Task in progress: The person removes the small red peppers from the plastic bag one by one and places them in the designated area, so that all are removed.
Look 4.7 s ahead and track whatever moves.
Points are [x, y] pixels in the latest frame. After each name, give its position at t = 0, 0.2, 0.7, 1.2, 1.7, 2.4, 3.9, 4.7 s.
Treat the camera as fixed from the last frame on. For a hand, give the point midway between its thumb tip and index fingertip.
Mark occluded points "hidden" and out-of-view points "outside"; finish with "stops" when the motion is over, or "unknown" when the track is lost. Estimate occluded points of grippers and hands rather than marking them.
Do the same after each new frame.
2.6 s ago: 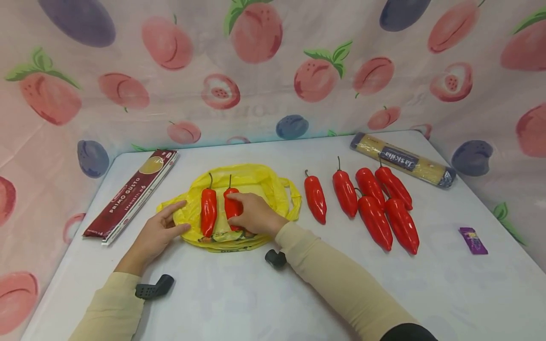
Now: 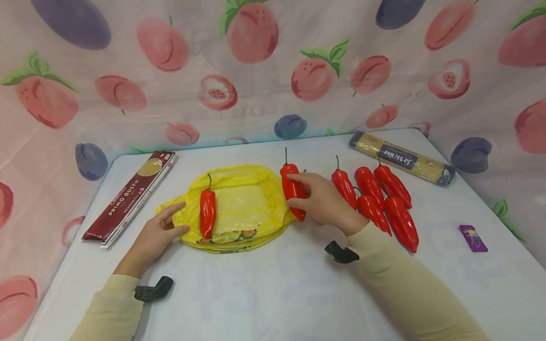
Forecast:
small red pepper: [293, 190] [305, 192] [335, 202] [347, 219] [345, 229] [344, 234] stops
right hand: [289, 189] [301, 191] [331, 202] [343, 217] [341, 228] [339, 234] [341, 233] [344, 231]

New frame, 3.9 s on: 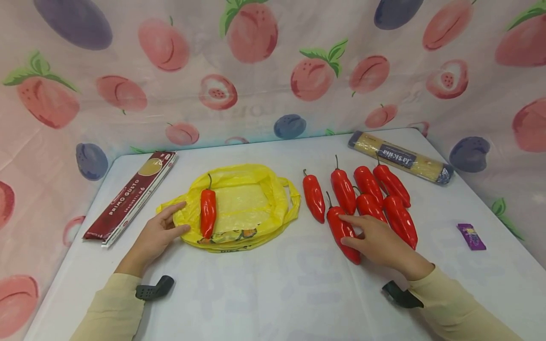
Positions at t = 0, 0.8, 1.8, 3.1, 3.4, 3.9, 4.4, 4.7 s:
right hand: [341, 232] [343, 230] [321, 216] [234, 210] [218, 210] [207, 214] [202, 213] [201, 213]

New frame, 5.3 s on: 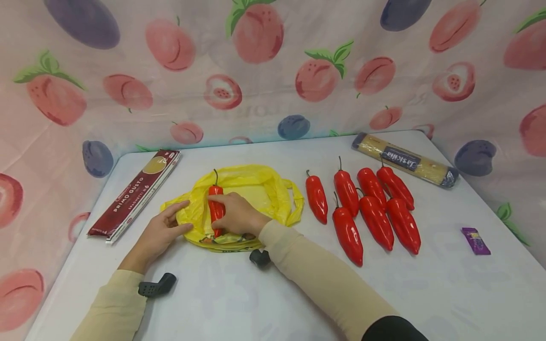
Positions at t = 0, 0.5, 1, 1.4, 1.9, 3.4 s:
small red pepper: [217, 209] [227, 200] [243, 184] [268, 180] [295, 192] [310, 243]
right hand: [211, 211] [221, 202] [239, 185] [264, 181] [290, 194] [305, 244]

